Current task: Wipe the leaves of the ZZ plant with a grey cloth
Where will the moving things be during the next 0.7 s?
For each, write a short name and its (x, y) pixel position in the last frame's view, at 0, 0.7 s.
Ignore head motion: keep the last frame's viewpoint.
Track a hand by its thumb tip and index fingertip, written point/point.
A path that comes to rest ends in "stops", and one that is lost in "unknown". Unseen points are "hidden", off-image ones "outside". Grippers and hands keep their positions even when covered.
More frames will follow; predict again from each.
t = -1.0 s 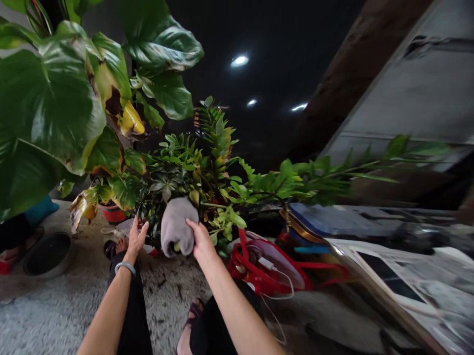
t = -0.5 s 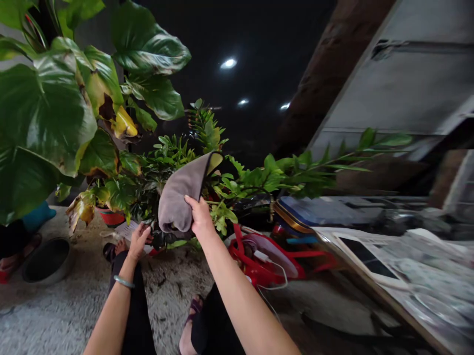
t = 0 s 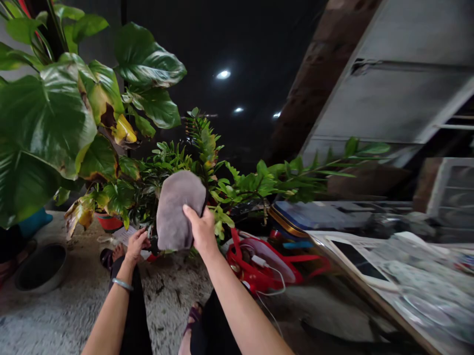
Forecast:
right hand: (182, 208)/(183, 204) (173, 206)/(173, 207)

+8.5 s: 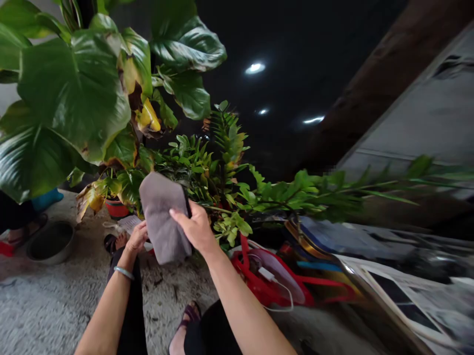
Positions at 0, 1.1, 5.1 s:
grey cloth: (164, 216) (189, 225) (169, 262)
right hand: (170, 212)/(166, 204) (198, 215)/(198, 211) (166, 256)/(159, 251)

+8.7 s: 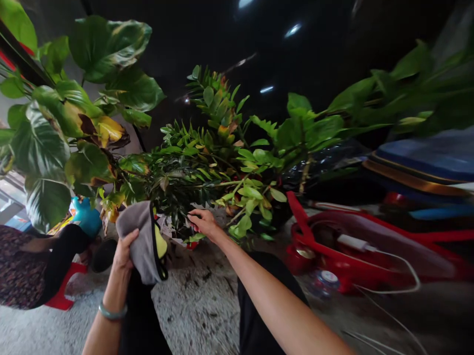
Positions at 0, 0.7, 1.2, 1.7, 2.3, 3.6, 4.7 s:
grey cloth: (142, 240) (168, 232) (170, 251) (174, 258) (156, 221) (182, 230) (187, 227)
left hand: (143, 232)/(140, 227) (167, 230)/(161, 227) (177, 260)/(173, 256) (174, 257)/(167, 246) (158, 221)/(156, 216) (190, 226)/(188, 217) (192, 233)/(189, 219)
right hand: (185, 217)/(185, 217) (187, 212)/(188, 215) (171, 232)/(173, 243) unknown

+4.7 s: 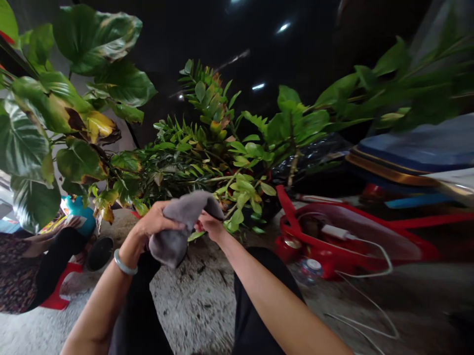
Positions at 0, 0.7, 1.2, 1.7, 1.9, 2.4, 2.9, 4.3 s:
grey cloth: (180, 223) (166, 199) (137, 202) (135, 222) (141, 222) (154, 271) (135, 216) (170, 248)
left hand: (184, 228)/(182, 215) (170, 200)/(165, 195) (141, 202)/(135, 197) (137, 216)/(130, 214) (141, 211)/(135, 209) (162, 261)/(159, 257) (130, 206)/(125, 204) (166, 240)/(159, 234)
right hand: (189, 214)/(192, 219) (188, 212)/(191, 215) (187, 212)/(190, 215) (186, 212)/(191, 216) (184, 209)/(189, 213) (182, 205)/(183, 202) (182, 212)/(185, 210) (190, 214)/(191, 213)

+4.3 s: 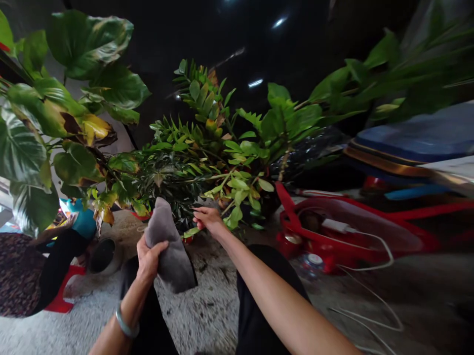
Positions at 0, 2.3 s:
grey cloth: (169, 247) (174, 227)
left hand: (165, 239)/(158, 233) (170, 229)/(169, 215)

